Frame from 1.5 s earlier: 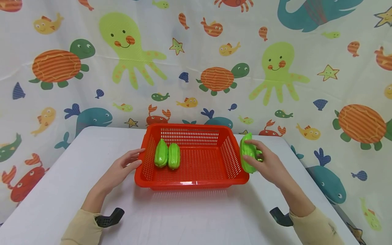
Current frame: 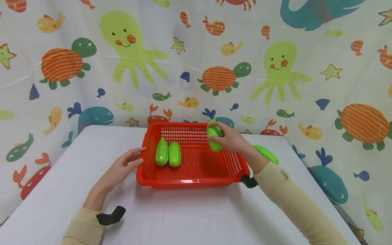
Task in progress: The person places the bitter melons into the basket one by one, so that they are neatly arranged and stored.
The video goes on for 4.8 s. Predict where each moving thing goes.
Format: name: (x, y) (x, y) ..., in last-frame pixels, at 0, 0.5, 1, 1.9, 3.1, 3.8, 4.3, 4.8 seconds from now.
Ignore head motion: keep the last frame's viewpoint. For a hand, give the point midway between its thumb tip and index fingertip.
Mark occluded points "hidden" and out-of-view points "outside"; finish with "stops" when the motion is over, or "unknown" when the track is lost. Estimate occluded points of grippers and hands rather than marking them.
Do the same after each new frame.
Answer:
green bitter melon: (214, 136) (209, 133) (198, 136) (191, 147) (189, 157) stops
right hand: (204, 132) (198, 128) (188, 133) (180, 143) (179, 154) (179, 153) (179, 152) (183, 145)

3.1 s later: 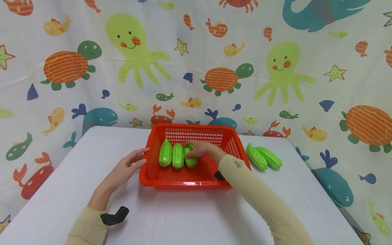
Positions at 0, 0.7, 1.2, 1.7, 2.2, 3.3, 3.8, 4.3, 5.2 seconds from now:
right hand: (180, 153) (180, 152) (181, 151) (184, 144) (193, 136) (237, 134) (249, 143) (253, 148) (248, 156)

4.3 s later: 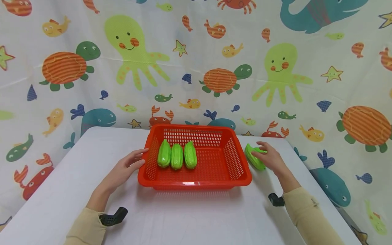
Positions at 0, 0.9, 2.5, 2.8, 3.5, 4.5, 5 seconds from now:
green bitter melon: (254, 158) (251, 158) (253, 161) (255, 154) (250, 141) (231, 134) (219, 131)
right hand: (252, 148) (246, 156) (244, 157) (248, 150) (245, 138) (225, 130) (212, 128)

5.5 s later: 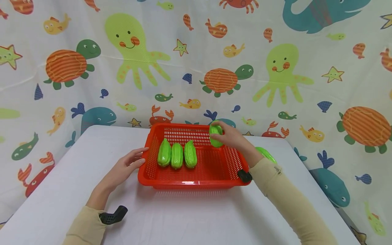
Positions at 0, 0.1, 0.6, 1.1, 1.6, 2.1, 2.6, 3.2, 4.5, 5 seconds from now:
green bitter melon: (216, 135) (216, 135) (211, 140) (208, 147) (205, 152) (204, 155) stops
right hand: (207, 130) (206, 131) (202, 137) (198, 145) (195, 152) (194, 155) (192, 155) (192, 154) (213, 137) (236, 137)

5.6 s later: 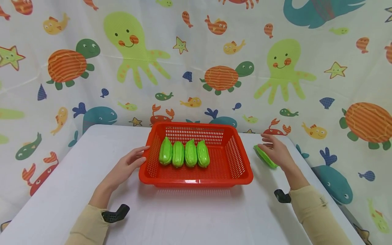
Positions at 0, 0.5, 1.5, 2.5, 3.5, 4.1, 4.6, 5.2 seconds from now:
green bitter melon: (266, 157) (266, 157) (265, 154) (265, 158) (261, 155) (254, 144) (248, 137) (235, 132)
right hand: (257, 140) (261, 148) (260, 152) (257, 156) (255, 151) (248, 139) (242, 134) (229, 126)

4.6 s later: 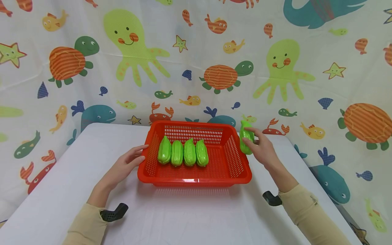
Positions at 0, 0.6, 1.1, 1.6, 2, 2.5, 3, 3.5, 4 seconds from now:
green bitter melon: (247, 137) (235, 131) (226, 125) (222, 130) (216, 142) (215, 149) (214, 153) stops
right hand: (241, 134) (228, 125) (220, 120) (214, 125) (206, 138) (206, 146) (205, 150) stops

